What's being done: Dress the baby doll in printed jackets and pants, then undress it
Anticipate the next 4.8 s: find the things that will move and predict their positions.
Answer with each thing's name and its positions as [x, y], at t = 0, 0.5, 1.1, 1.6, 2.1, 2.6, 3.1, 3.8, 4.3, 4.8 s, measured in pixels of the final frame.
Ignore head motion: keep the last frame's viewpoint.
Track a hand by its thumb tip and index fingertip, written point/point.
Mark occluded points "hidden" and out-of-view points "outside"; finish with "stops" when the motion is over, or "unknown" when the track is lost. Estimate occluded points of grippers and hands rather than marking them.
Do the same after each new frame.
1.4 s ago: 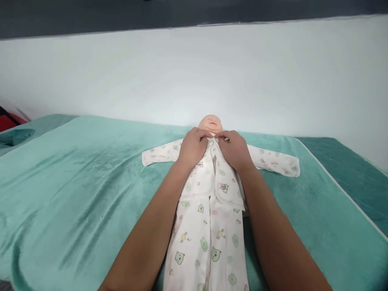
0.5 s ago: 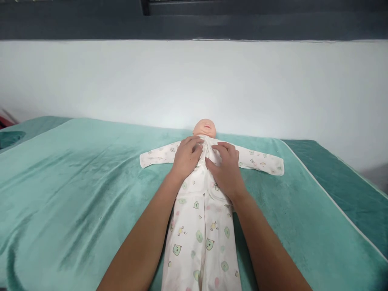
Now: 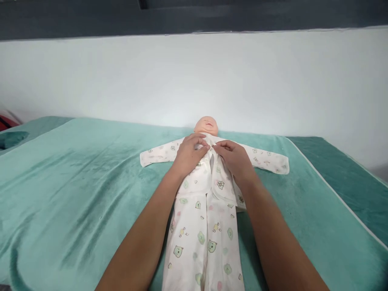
left hand: [207, 146]/[208, 148] [209, 145]/[209, 149] [210, 148]/[211, 152] [205, 146]/[211, 141] [206, 142]/[211, 135] [206, 142]/[212, 137] [204, 143]/[208, 144] [208, 161]/[206, 165] [211, 162]/[208, 167] [211, 159]/[207, 167]
right hand: [214, 146]/[214, 149] [211, 147]/[211, 147] [210, 153]/[208, 147] [209, 156]/[211, 148] [211, 149]/[212, 142] [212, 144]/[207, 139] [217, 145]/[216, 144] [211, 167]/[217, 168] [212, 156]/[219, 167] [208, 152]/[217, 167]

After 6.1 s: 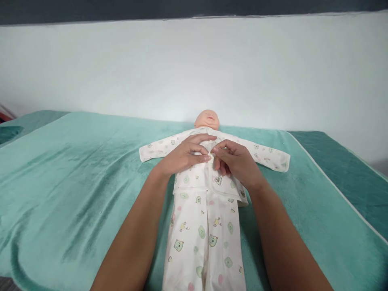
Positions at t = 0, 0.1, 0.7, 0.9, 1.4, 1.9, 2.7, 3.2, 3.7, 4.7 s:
left hand: [213, 157]/[213, 162] [213, 159]/[212, 163] [210, 160]/[205, 156] [208, 150]/[211, 142] [204, 144]/[211, 127] [204, 144]/[210, 128] [163, 156]/[162, 141] [146, 150]/[142, 141] [144, 150]/[138, 137] [145, 152]/[141, 142]
right hand: [213, 147]/[215, 154] [213, 148]/[215, 154] [223, 142]/[222, 148] [224, 142]/[222, 148] [213, 141]/[209, 133] [214, 135]/[206, 132] [252, 158]/[253, 147] [272, 162]/[275, 156] [277, 160]/[283, 158] [281, 152]/[282, 152]

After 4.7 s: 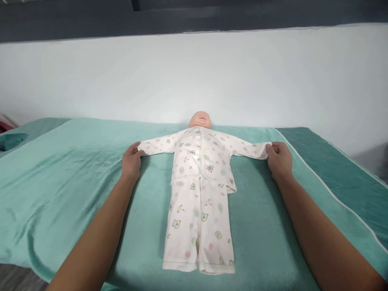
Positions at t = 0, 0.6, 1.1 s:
left hand: [145, 151]/[141, 142] [138, 146]/[137, 143] [141, 151]/[139, 144]
right hand: [267, 145]/[268, 145] [271, 146]/[278, 138] [268, 151]/[267, 142]

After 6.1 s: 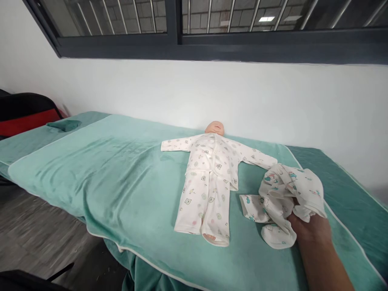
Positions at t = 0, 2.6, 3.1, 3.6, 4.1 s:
bundle of white baby clothes with teal prints: hidden [274, 199] [267, 201] [285, 207] [289, 202]

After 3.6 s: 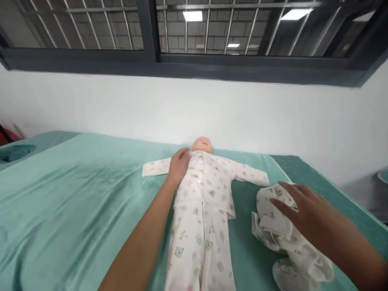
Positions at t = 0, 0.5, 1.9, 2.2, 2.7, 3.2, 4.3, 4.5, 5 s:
left hand: [189, 152]/[191, 149] [201, 154]/[205, 151] [203, 161]/[205, 160] [202, 162]/[206, 160] [199, 164]/[209, 162] [198, 165]/[207, 166] [207, 176]/[204, 178] stops
right hand: [263, 192]/[267, 181] [209, 156]/[207, 155] [213, 167]/[209, 164] [212, 169]/[206, 166] [213, 167]/[212, 162] [213, 168]/[210, 165] [212, 167]/[208, 177] stops

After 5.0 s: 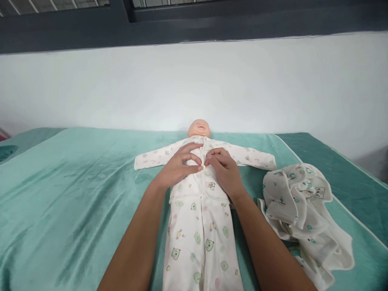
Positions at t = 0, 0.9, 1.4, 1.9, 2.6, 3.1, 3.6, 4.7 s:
white baby jacket with green and pink prints: [202, 170] [202, 170] [203, 170] [203, 171] [204, 168] [206, 167] [230, 167] [230, 166]
left hand: [204, 166]/[202, 167] [202, 165]/[201, 168] [206, 164]/[209, 163] [204, 167]/[202, 165] [194, 157]/[193, 159] [179, 149]/[178, 145] [156, 150]/[162, 146] [169, 153]/[176, 144]
right hand: [210, 156]/[205, 166] [209, 156]/[207, 168] [213, 154]/[212, 166] [205, 158]/[207, 150] [221, 153]/[226, 158] [218, 156]/[213, 143] [246, 157]/[237, 153] [239, 149]/[234, 147]

